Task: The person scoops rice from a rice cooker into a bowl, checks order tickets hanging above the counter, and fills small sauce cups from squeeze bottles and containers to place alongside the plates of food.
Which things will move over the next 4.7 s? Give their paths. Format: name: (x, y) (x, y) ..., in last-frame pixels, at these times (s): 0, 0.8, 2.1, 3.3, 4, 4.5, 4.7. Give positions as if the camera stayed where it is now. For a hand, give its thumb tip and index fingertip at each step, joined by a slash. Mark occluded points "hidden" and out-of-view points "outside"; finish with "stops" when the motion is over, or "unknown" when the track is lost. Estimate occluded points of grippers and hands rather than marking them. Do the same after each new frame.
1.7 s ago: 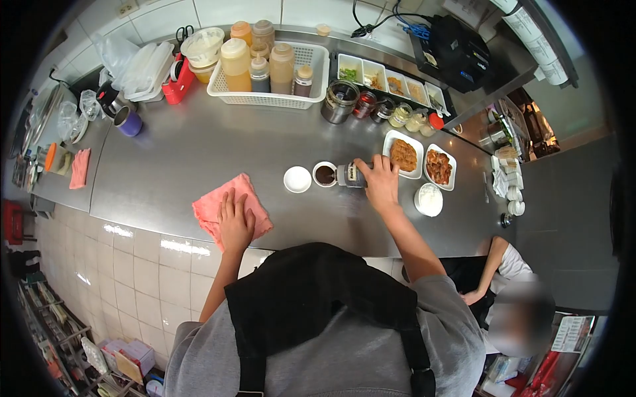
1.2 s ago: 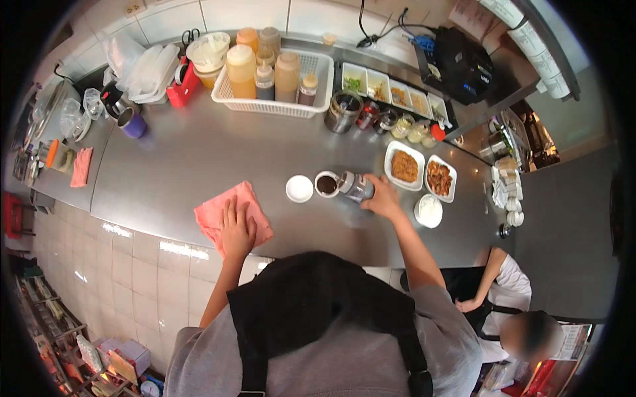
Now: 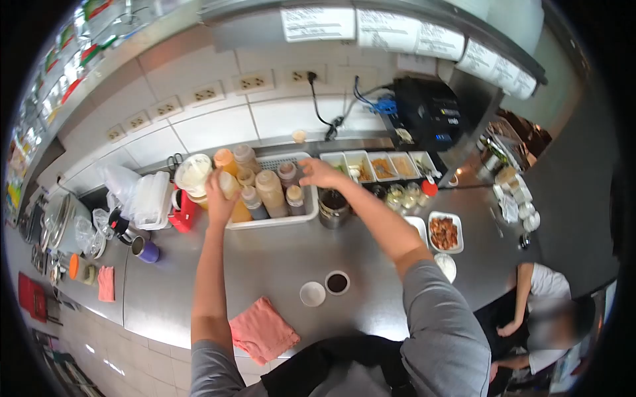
large orange sauce squeeze bottle: (233, 198) (153, 234) (251, 272) (258, 315) (258, 310) stops
small metal spoon: hidden hidden (347, 214) hidden (362, 173) stops
left hand: (238, 190)/(219, 167) (131, 261)/(133, 250) (271, 276)/(228, 262) (276, 317)/(271, 290) (272, 310)/(287, 288) stops
right hand: (299, 184)/(300, 164) (340, 169)/(342, 169) (370, 223)/(368, 222) (345, 188)/(346, 176) (360, 267)/(357, 258) (366, 261)/(363, 253) (367, 262)/(364, 254)

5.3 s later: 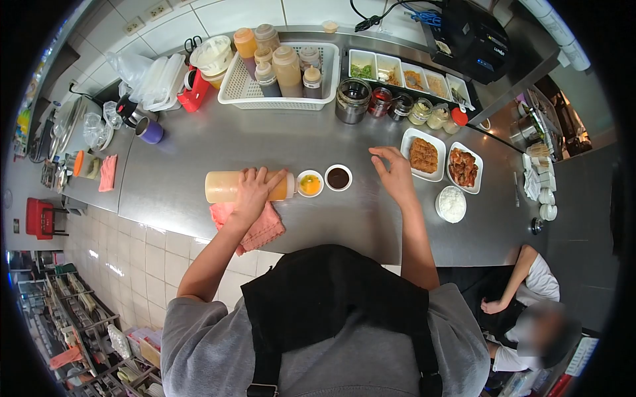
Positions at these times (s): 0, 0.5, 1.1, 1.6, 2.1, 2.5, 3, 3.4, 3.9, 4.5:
large orange sauce squeeze bottle: (248, 187) (248, 188) (250, 166) (208, 62) (239, 75) stops
small white cup of dark sauce: (338, 178) (338, 178) (338, 178) (337, 178) (351, 178) (458, 167) (496, 145) (489, 142) stops
small white cup for orange sauce: (310, 184) (310, 184) (310, 184) (310, 184) (310, 184) (310, 184) (309, 183) (314, 184) (369, 188) (402, 191)
left hand: (265, 188)/(285, 169) (265, 187)/(284, 168) (256, 183)/(242, 144) (221, 48)/(176, 50) (251, 70)/(216, 61) (257, 110)/(228, 96) (275, 170)/(273, 172) (288, 167)/(265, 176) (348, 178)/(333, 178) (384, 185)/(371, 185)
right hand: (375, 158)/(373, 149) (376, 158)/(374, 150) (375, 165)/(372, 157) (336, 198)/(347, 161) (344, 193)/(357, 166) (447, 178)/(464, 156) (486, 151)/(498, 142) (481, 141)/(491, 136) (477, 126)/(486, 121) (482, 124)/(488, 117)

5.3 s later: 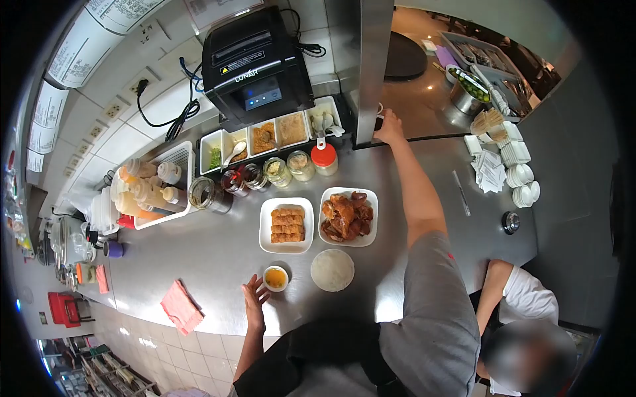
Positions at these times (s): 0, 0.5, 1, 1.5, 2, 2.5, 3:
small white cup for orange sauce: (275, 279) (275, 279) (273, 282) (273, 281) (367, 189) (382, 148) (310, 209)
pink cleaning cloth: (182, 306) (182, 306) (182, 306) (182, 306) (182, 306) (179, 308) (201, 300)
left hand: (242, 286)/(255, 275) (245, 284)/(258, 273) (244, 286)/(258, 273) (234, 290)/(248, 273) (213, 294)/(208, 288) (191, 304)/(179, 302) (207, 308)/(194, 301)
right hand: (371, 133)/(384, 113) (375, 144)/(387, 129) (280, 294)/(273, 267) (279, 289)/(276, 258) (366, 203)/(375, 172) (376, 157)/(387, 137) (264, 244)/(265, 216)

